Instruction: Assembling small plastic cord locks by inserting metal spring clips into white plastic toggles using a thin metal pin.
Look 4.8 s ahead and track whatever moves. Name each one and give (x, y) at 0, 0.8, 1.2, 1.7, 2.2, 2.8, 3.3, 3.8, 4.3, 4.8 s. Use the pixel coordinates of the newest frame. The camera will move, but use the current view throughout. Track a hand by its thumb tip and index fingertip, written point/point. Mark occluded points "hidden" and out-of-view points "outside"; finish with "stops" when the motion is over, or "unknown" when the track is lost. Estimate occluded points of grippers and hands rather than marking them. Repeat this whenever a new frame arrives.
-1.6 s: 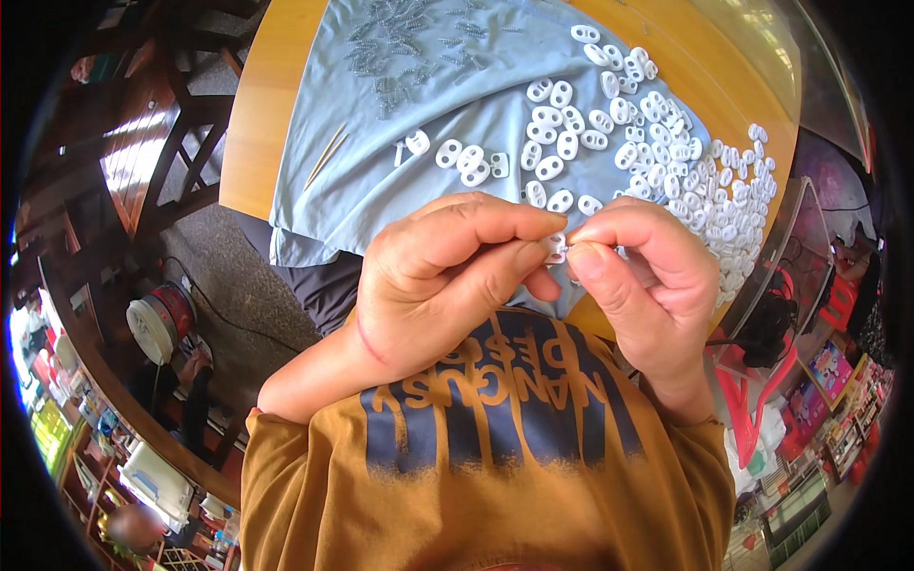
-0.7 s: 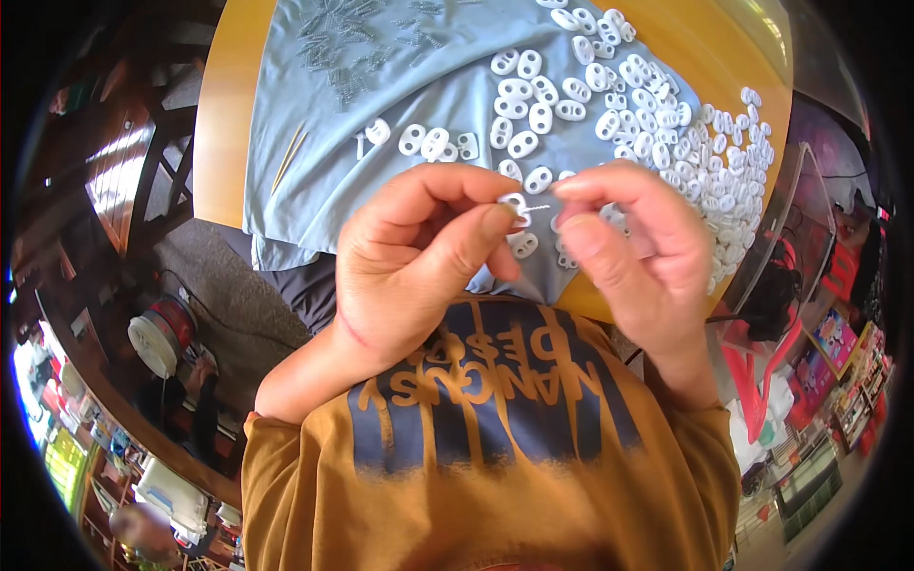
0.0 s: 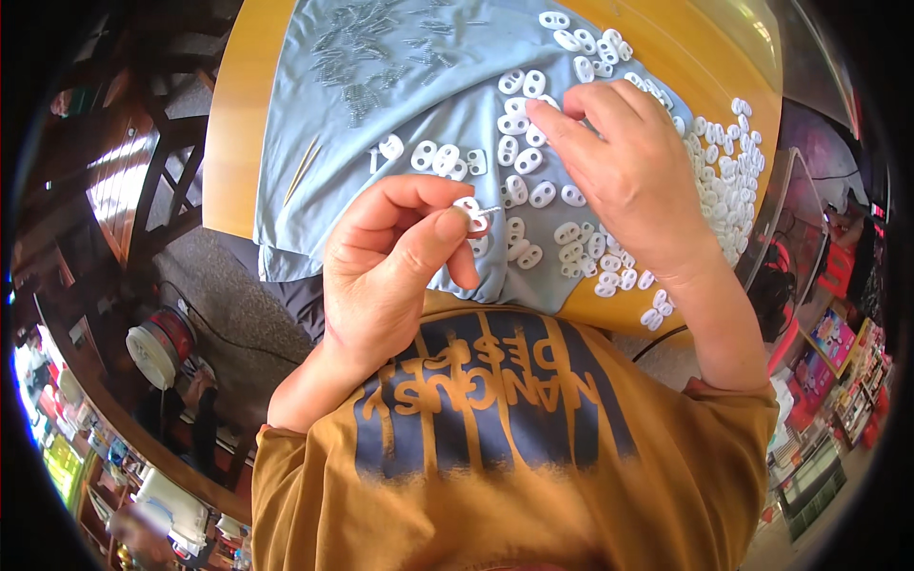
white cord lock plunger: (470, 216) (493, 211) (521, 211) (538, 210) (530, 211) (531, 226) (527, 213) (532, 215) (539, 224) (547, 240)
small metal spring: (490, 210) (518, 208) (546, 204) (561, 201) (557, 202) (548, 223) (547, 214) (546, 205) (551, 215) hidden
white oval cord lock housing: (537, 133) (569, 191) (588, 182) (568, 189) (587, 190) (569, 219) (550, 206) (554, 200) (557, 211) (561, 220)
left hand: (447, 221)/(459, 195) (467, 215)/(483, 172) (493, 218)/(507, 176) (513, 210)/(527, 173) (502, 216)/(518, 175) (511, 233)/(527, 197) (513, 234)/(518, 193) (508, 236)/(515, 183) (520, 249)/(531, 174) (526, 263)/(535, 177)
right hand: (575, 145)/(554, 120) (597, 181)/(563, 148) (627, 175)/(569, 136) (591, 202)/(552, 171) (617, 187)/(585, 167) (584, 211)/(565, 189) (570, 211)/(564, 175) (576, 225)/(569, 170) (578, 231)/(568, 178) (557, 267)/(559, 175)

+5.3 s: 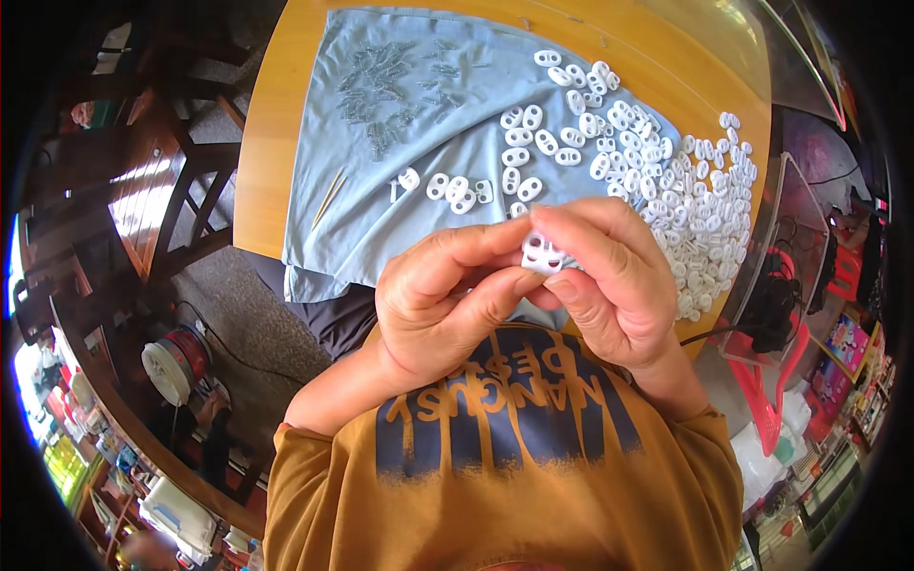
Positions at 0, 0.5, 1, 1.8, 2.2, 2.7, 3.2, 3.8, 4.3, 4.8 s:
white cord lock plunger: (540, 264) (537, 264) (546, 265) (452, 80) hidden hidden hidden hidden hidden hidden
white oval cord lock housing: (543, 248) (538, 254) (549, 255) (458, 75) hidden hidden hidden hidden hidden hidden
white cord lock plunger: hidden hidden hidden hidden hidden hidden hidden hidden (538, 227) (515, 241)
left hand: (522, 282)/(530, 219) (522, 284)/(525, 231) (523, 281)/(528, 232) (420, 85)/(429, 65) outside (598, 85)/(607, 69) (569, 158)/(593, 144) (588, 163)/(592, 159) (522, 229)/(530, 227) (496, 245)/(505, 240)
right hand: (546, 282)/(540, 206) (549, 270)/(531, 224) (551, 279)/(546, 225) (550, 273)/(552, 224) (524, 314)/(515, 285) (526, 330)/(517, 301) (526, 338)/(515, 305) (641, 295)/(638, 265) (609, 44)/(618, 51) (603, 46)/(610, 50)

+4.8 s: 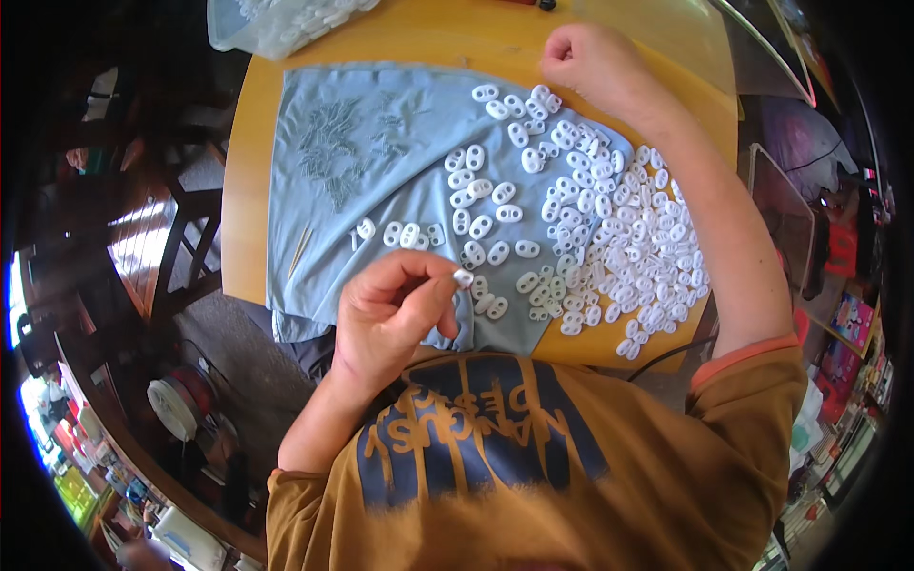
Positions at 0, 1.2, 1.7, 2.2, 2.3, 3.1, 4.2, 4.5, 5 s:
white cord lock plunger: (463, 278) (469, 275) (461, 262) (449, 246) (446, 252) (456, 278) (442, 282) (443, 284) (458, 285)
small metal spring: hidden (540, 56) (522, 115) (485, 232) (474, 250) (460, 273) (458, 286) stops
left hand: (445, 284)/(454, 278) (448, 278)/(449, 266) (440, 266)/(443, 251) (418, 243)/(433, 223) (417, 250)/(434, 228) (450, 291)/(448, 269) (428, 291)/(436, 258) (430, 299)/(434, 264) (434, 296)/(440, 273)
right hand: (547, 67)/(556, 69) (551, 60)/(557, 56) (549, 57)/(564, 59) (504, 230)/(503, 202) (492, 255)/(490, 225) (479, 277)/(479, 253) (484, 291)/(475, 276) (482, 288)/(473, 276) (485, 289)/(468, 287)

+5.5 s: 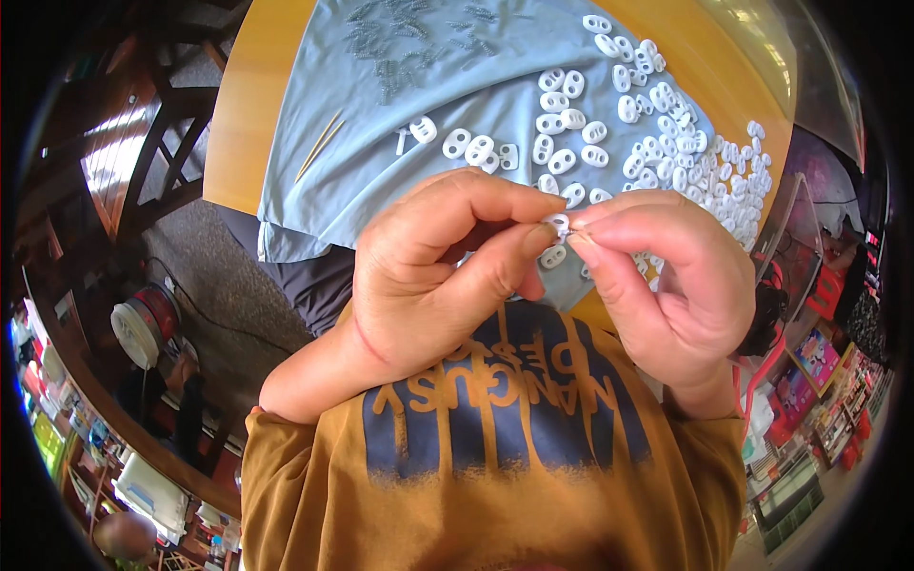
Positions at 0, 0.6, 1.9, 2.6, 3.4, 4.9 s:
white cord lock plunger: (557, 227) (556, 222) (548, 228) (544, 229) (526, 219) (515, 220)
small metal spring: (574, 231) (582, 227) (564, 230) (570, 232) (549, 219) (543, 220)
white oval cord lock housing: (571, 118) (571, 118) (571, 118) (571, 118) (571, 118) (574, 209)
left hand: (537, 241)/(549, 211) (540, 230)/(547, 201) (537, 234)/(538, 205) (532, 229)/(534, 208) (509, 227)/(515, 203) (492, 227)/(501, 192)
right hand: (592, 240)/(602, 225) (595, 251)/(601, 215) (574, 233)/(575, 221) (573, 249)/(573, 217) (585, 209)/(594, 187) (599, 235)/(563, 168)

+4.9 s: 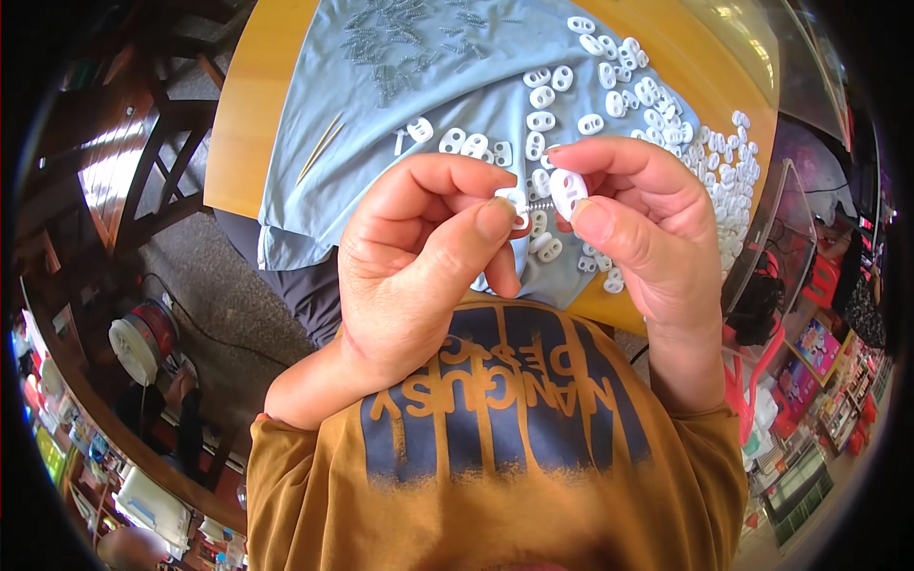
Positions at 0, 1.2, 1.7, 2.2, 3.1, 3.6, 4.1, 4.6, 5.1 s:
white cord lock plunger: (513, 207) (517, 210) (535, 210) (544, 222) (539, 248) (534, 231) (538, 240) (539, 245) (549, 263)
white oval cord lock housing: (568, 194) (554, 199) (555, 197) (556, 205) (544, 237) (536, 226) (542, 222) (540, 223) (552, 246)
left hand: (491, 213)/(498, 181) (502, 217)/(501, 186) (514, 222)/(518, 176) (519, 241)/(527, 161) (518, 269)/(522, 205) (517, 247)/(516, 214) (519, 262)/(513, 193) (514, 276)/(509, 190) (530, 292)/(520, 224)
right hand: (594, 216)/(555, 158) (565, 232)/(552, 173) (568, 229)/(547, 169) (557, 248)/(541, 154) (535, 261)/(530, 183) (523, 245)/(519, 185) (532, 264)/(531, 183) (543, 275)/(528, 181) (552, 280)/(532, 202)

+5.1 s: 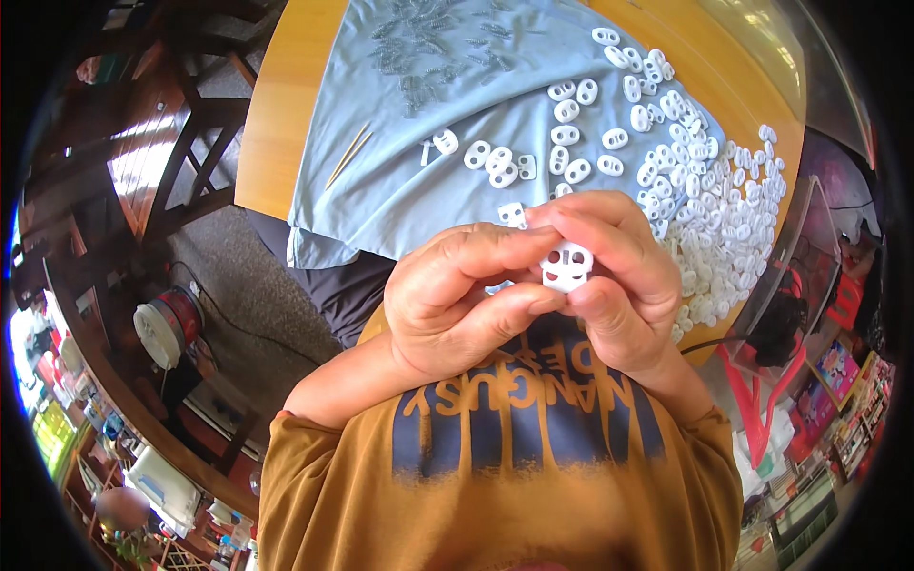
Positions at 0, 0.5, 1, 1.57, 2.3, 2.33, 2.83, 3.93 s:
white cord lock plunger: (564, 278) (584, 288) (584, 288) (586, 268) (596, 273) (595, 272) (587, 267) hidden
white oval cord lock housing: (568, 261) (592, 273) (589, 274) (591, 252) (600, 261) (599, 261) (588, 258) hidden
left hand: (545, 305)/(538, 239) (561, 318)/(564, 254) (567, 308)/(563, 261) (567, 290)/(566, 234) (577, 297)/(570, 241) (577, 296)/(569, 240) (567, 289)/(560, 246) unknown
right hand: (566, 295)/(550, 218) (574, 316)/(571, 225) (578, 316)/(571, 239) (587, 279)/(576, 213) (596, 294)/(582, 219) (596, 294)/(581, 220) (595, 282)/(573, 228) (535, 289)/(524, 262)

